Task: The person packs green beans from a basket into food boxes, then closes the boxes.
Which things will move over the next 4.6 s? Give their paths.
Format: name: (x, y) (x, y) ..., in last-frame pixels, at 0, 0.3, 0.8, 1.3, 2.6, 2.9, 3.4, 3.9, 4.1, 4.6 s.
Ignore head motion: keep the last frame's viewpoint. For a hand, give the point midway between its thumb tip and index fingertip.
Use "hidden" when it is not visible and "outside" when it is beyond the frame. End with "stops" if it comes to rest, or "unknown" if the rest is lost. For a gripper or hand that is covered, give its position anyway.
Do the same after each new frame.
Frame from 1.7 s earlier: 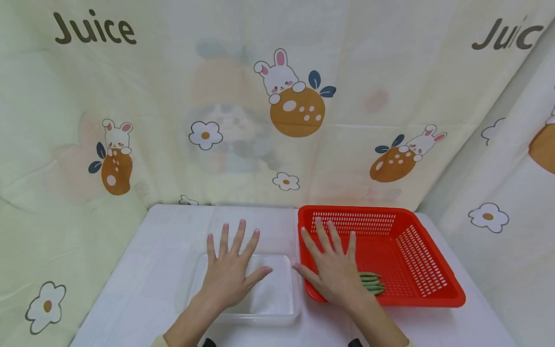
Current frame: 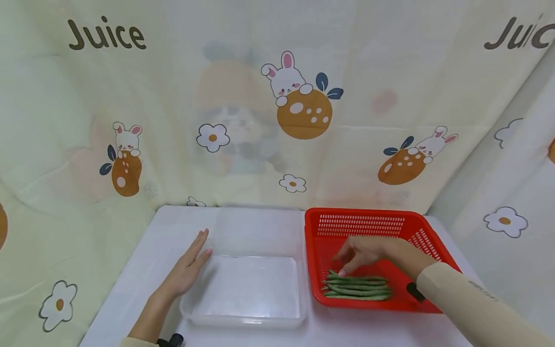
green bean: (359, 279) (359, 279) (359, 279) (358, 279) (354, 262) (343, 250) (302, 233) (257, 236) (247, 239) (229, 260)
right hand: (343, 266) (342, 269) (345, 274) (354, 275) (339, 248) (327, 229) (295, 208) (257, 211) (247, 215) (232, 236)

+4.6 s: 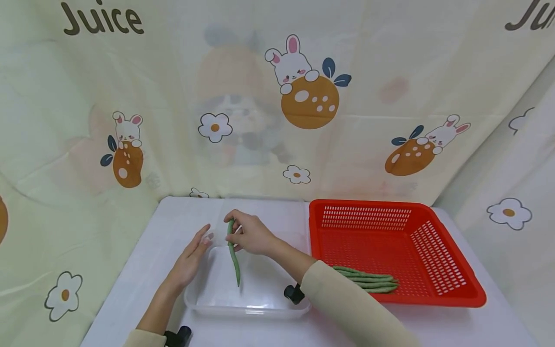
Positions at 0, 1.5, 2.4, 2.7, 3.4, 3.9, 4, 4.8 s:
green bean: (232, 253) (232, 278) stops
right hand: (235, 229) (240, 259) (234, 249) (240, 238) (283, 229) (308, 230) (312, 230) (329, 231)

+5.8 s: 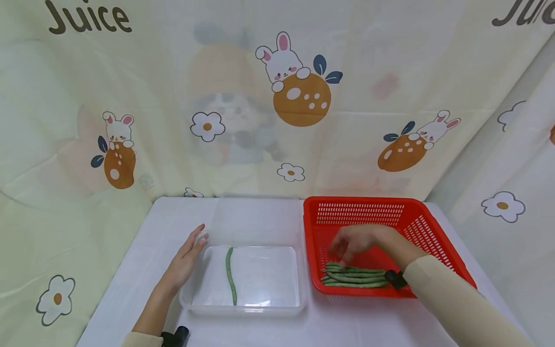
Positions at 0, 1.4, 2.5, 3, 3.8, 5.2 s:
green bean: (355, 269) (345, 249) (322, 222) (298, 219) (256, 229) (235, 271)
right hand: (341, 259) (331, 235) (309, 201) (290, 196) (250, 208) (239, 243)

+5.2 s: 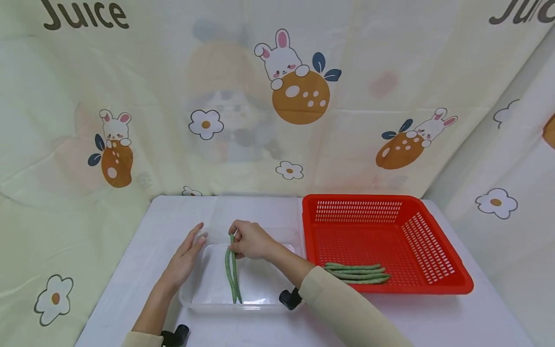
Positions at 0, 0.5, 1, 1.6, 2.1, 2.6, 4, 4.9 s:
right hand: (239, 241) (243, 241) (245, 241) (276, 215) (309, 211) (323, 223) (348, 261) (350, 262)

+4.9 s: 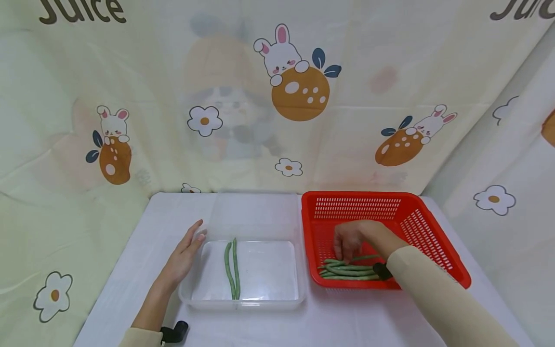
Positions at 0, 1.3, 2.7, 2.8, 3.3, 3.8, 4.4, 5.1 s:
green bean: (350, 264) (350, 235) (279, 210) (275, 212) (253, 218) (242, 232) (236, 244) (234, 254)
right hand: (349, 259) (342, 229) (279, 190) (275, 191) (256, 196) (247, 208) (240, 218) (236, 227)

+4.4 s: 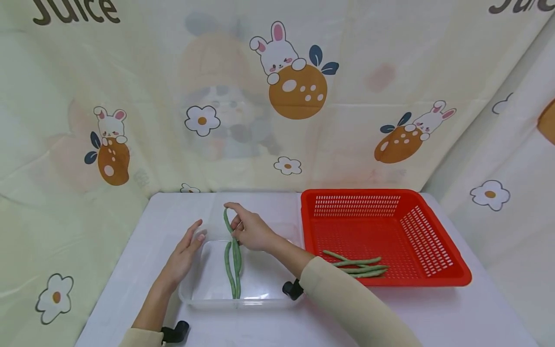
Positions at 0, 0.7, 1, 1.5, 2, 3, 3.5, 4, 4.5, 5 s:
green bean: (235, 244) (233, 253) (231, 260) (233, 264) stops
right hand: (239, 218) (235, 227) (238, 236) (236, 233) (236, 215) (303, 194) (330, 230) (343, 255) (347, 259) (348, 261)

